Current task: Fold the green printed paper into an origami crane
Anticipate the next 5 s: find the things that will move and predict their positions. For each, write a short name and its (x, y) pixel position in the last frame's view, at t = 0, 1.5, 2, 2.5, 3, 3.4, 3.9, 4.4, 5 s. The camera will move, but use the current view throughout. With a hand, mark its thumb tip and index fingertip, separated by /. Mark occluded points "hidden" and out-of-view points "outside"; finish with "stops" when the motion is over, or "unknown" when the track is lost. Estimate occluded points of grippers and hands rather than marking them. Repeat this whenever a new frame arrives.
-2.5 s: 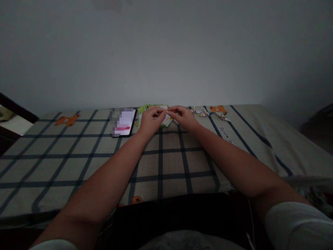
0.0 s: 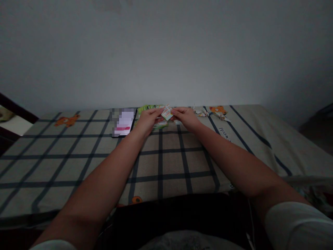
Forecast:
right hand: (170, 112)/(168, 112) (167, 116)/(167, 117) (167, 116)/(168, 116) (168, 114)/(169, 114) (171, 109)/(173, 108) (171, 109)/(173, 108) (171, 109)/(170, 108) (167, 118)/(167, 106) (166, 122)/(166, 106)

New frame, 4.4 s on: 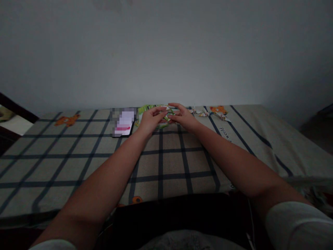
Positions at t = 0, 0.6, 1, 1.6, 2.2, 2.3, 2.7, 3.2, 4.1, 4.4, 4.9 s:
left hand: (169, 113)/(167, 109) (168, 115)/(167, 111) (168, 111)/(165, 112) (169, 115)/(167, 114) (166, 112)/(166, 110) (167, 112)/(166, 110) (168, 114)/(167, 115) (169, 112)/(167, 112) (171, 114)/(167, 115) (169, 113)/(166, 117) (171, 114)/(170, 115)
right hand: (168, 118)/(167, 106) (167, 121)/(166, 106) (169, 113)/(169, 112) (170, 111)/(169, 114) (171, 114)/(166, 110) (171, 114)/(166, 111) (168, 115)/(167, 114) (171, 112)/(168, 115) (170, 115)/(168, 114) (170, 118)/(169, 114) (169, 114)/(170, 114)

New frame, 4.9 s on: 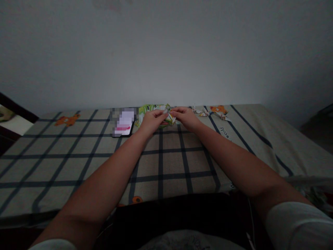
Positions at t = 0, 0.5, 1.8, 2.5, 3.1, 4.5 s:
left hand: (171, 114)/(170, 115) (170, 115)/(169, 108) (171, 114)/(169, 115) (170, 112)/(168, 115) (167, 109)/(166, 111) (168, 109)/(170, 110)

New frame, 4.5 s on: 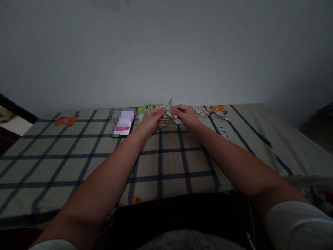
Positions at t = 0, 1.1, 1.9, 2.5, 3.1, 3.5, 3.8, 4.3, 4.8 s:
folded green and white printed paper: (170, 112) (168, 116) (169, 119) (170, 119) (171, 118) (171, 117) (168, 115) stops
left hand: (167, 109)/(169, 110) (169, 113)/(167, 114) (171, 115)/(169, 117) (172, 116)/(171, 118) (173, 116)/(172, 118) (172, 116)/(171, 117) (168, 111)/(168, 113) (169, 113)/(167, 115) (170, 114)/(168, 115)

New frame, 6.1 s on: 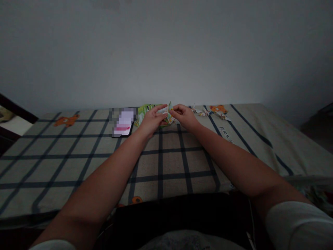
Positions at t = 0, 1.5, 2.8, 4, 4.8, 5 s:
left hand: (169, 114)/(167, 106) (169, 113)/(164, 111) (168, 110)/(161, 102) (169, 111)/(166, 114) (169, 113)/(164, 117) (172, 116)/(167, 118)
right hand: (168, 112)/(171, 113) (169, 111)/(172, 109) (167, 114)/(170, 120) (169, 111)/(170, 116) (169, 110)/(171, 111) (171, 108)/(174, 108)

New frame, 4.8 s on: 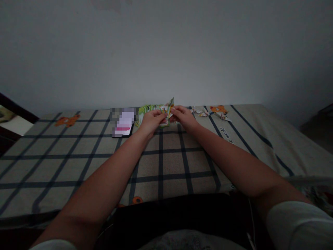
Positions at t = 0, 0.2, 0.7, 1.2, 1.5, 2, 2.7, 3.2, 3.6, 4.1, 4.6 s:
left hand: (169, 114)/(165, 117) (172, 116)/(168, 118) (173, 115)/(171, 116) (167, 110)/(166, 114) (168, 111)/(166, 113) (168, 113)/(167, 111) (167, 112)/(164, 107) (167, 112)/(166, 109) (167, 109)/(167, 108) (161, 110)/(162, 105) (163, 112)/(166, 108)

